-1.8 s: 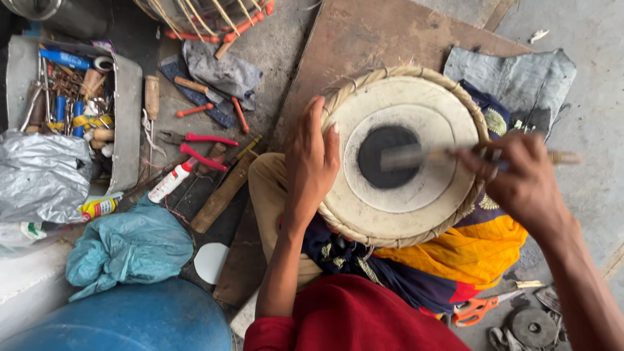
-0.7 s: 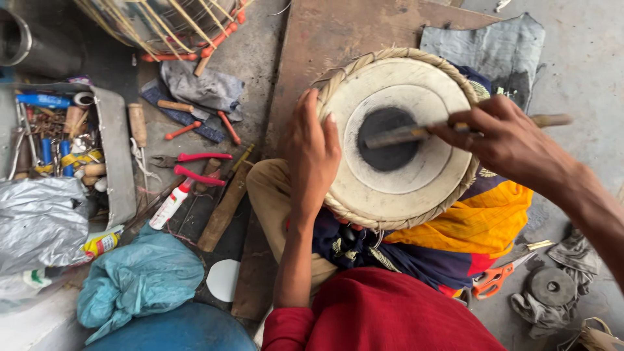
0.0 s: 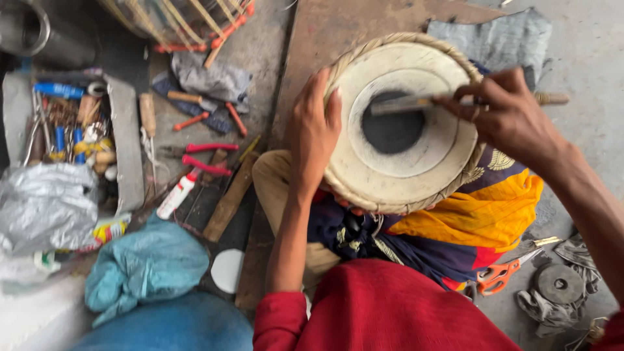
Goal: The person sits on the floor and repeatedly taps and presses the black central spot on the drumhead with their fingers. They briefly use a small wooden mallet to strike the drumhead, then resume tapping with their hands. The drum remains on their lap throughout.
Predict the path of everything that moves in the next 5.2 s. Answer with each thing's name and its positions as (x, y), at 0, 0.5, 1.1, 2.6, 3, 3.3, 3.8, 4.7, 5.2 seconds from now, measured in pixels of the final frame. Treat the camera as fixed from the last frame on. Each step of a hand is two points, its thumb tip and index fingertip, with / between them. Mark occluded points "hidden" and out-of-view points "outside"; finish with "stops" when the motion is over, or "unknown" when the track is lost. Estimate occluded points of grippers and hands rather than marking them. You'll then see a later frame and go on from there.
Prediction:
long scraping blade with wooden handle: (468, 101) (463, 142) (428, 201) (458, 189) (464, 181) (462, 172) (468, 154) (434, 207) (447, 197)
left hand: (335, 89)/(324, 67) (360, 114)/(358, 98) (410, 169)/(424, 157) (327, 155)/(288, 137) (341, 151)/(302, 132) (342, 150)/(303, 132) (344, 148)/(303, 130) (407, 180)/(400, 162) (360, 166)/(362, 161)
right hand: (469, 132)/(437, 110) (472, 169)/(460, 139) (429, 216)/(417, 189) (449, 197)/(432, 163) (456, 195)/(438, 166) (454, 192)/(438, 162) (455, 165)/(434, 138) (437, 209)/(434, 190) (464, 201)/(461, 195)

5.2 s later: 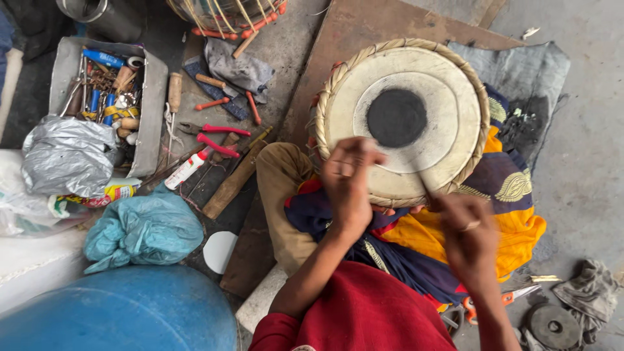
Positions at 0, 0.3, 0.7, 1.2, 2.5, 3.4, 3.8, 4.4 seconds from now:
long scraping blade with wooden handle: (433, 199) (537, 114) (512, 134) (520, 135) hidden (500, 136) stops
left hand: (355, 158)/(357, 155) (301, 163)/(308, 173) (275, 162)/(269, 141) (379, 43)/(392, 23) (429, 33)/(404, 49) (382, 53)/(388, 42) (309, 156)/(305, 152) (268, 227)/(248, 218)
right hand: (452, 210)/(448, 201) (542, 128)/(546, 110) (511, 125)/(505, 112) (520, 129)/(514, 111) (411, 146)/(423, 114) (392, 150)/(411, 112) (386, 145)/(408, 107) (383, 155)/(388, 120)

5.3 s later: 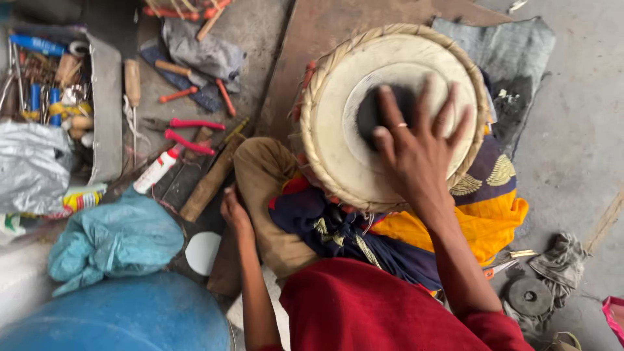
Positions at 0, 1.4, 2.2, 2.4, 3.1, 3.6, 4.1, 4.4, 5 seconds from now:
drum with cream head and black spot: (392, 119) (388, 121) (389, 122) (388, 122) (390, 121) (385, 121) (397, 119) (399, 123) (408, 140)
yellow, navy and red patterned cloth: (409, 229) (417, 234) (423, 263) (408, 250) (384, 240) (384, 257) stops
left hand: (232, 180)/(241, 174) (352, 73)/(335, 31) (348, 75)/(333, 34) (345, 76)/(330, 36) (361, 81)/(337, 34) (411, 187)/(429, 136) (337, 131)/(315, 97) (329, 128)/(299, 99) (348, 170)/(312, 152)
right hand: (377, 146)/(384, 109) (426, 191)/(440, 184) (363, 247)/(370, 219) (341, 252)/(339, 223) (313, 245)/(315, 208) (473, 139)/(500, 112) (404, 152)/(409, 118) (397, 136)/(399, 99) (398, 168)/(411, 130)

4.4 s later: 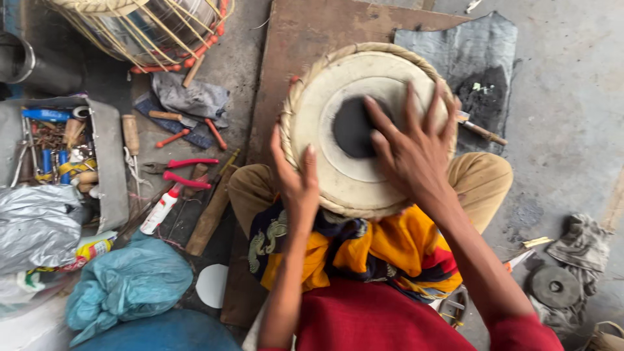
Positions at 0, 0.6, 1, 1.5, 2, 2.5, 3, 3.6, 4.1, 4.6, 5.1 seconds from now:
drum with cream head and black spot: (367, 131) (379, 145) (393, 148) (397, 154) (392, 157) (384, 153) (390, 156) (357, 141) (335, 140) (318, 138) (314, 128)
left hand: (305, 146)/(274, 124) (329, 182)/(293, 171) (352, 195)/(319, 182) (352, 207)/(319, 191) (345, 210)/(313, 194) (338, 202)/(305, 186) (342, 209)/(309, 194) (313, 195)/(278, 180) (358, 146)/(334, 98) (371, 175)/(362, 121) (361, 145)/(354, 90)
right hand: (371, 143)/(366, 109) (377, 173)/(383, 136) (387, 175)/(397, 139) (382, 188)/(398, 152) (384, 191)/(399, 156) (382, 181)/(398, 146) (373, 191)/(383, 156) (399, 149)/(411, 116) (428, 126)/(417, 104) (401, 137)/(403, 115) (404, 128)/(400, 103)

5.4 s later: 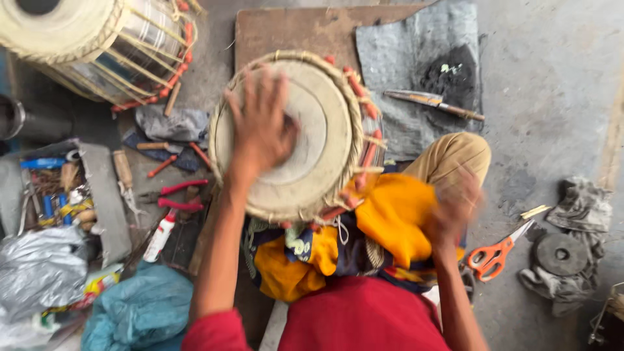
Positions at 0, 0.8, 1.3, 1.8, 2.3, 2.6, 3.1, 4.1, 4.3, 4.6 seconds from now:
drum with cream head and black spot: (291, 137) (332, 147) (337, 145) (322, 136) (309, 130) (315, 142) (308, 140) (299, 137) (300, 139) (318, 134)
yellow, navy and red patterned cloth: (351, 229) (361, 246) (361, 246) (361, 246) (347, 252) (348, 253) (339, 252) (333, 246) (335, 244) (348, 250)
left hand: (304, 119)/(283, 75) (360, 165)/(358, 115) (368, 167)/(360, 114) (339, 114)/(318, 64) (373, 135)/(370, 94) (361, 87)/(342, 50) unknown
right hand: (443, 194)/(456, 172) (412, 258)/(415, 231) (457, 234)/(467, 230) (478, 226)/(485, 215) (357, 229)/(356, 222) (348, 220)/(345, 214) (339, 213)/(337, 207) (336, 207)/(336, 199) (350, 208)/(351, 199) (384, 209)/(389, 197)

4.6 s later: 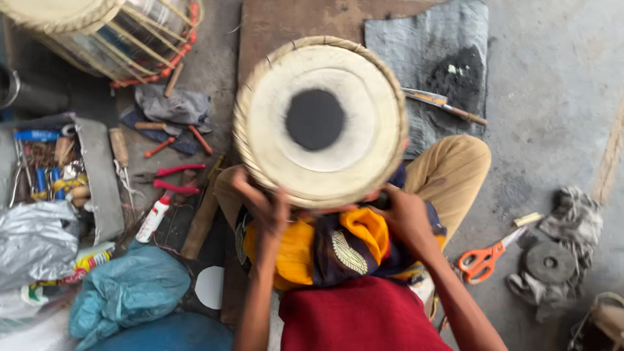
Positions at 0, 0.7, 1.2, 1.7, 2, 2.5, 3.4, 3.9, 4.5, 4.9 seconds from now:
drum with cream head and black spot: (319, 124) (333, 160) (333, 160) (366, 152) (372, 145) (354, 149) (349, 144) (352, 147) (346, 151) (344, 150)
yellow, navy and red patterned cloth: (341, 244) (333, 264) (336, 255) stops
smooth black polishing stone: hidden (508, 194) (424, 191) (390, 201) (387, 198) (400, 123) (349, 167) (410, 73) (416, 85) (422, 96)
left hand: (281, 187)/(246, 166) (300, 241)/(297, 244) (253, 150)/(250, 138) (285, 142)/(279, 128) (285, 167)/(281, 158) (300, 131)/(282, 105) (335, 84)/(319, 54) (334, 91)/(315, 65) (333, 95)/(314, 67) (387, 240)/(392, 195)
right hand: (379, 206)/(385, 194) (529, 206)/(513, 181) (442, 184)/(443, 169) (404, 175)/(415, 180) (401, 171)/(414, 167) (419, 102)/(409, 92) (364, 158)/(358, 142) (392, 94)/(397, 82) (351, 163)/(355, 160) (467, 42)/(442, 49)

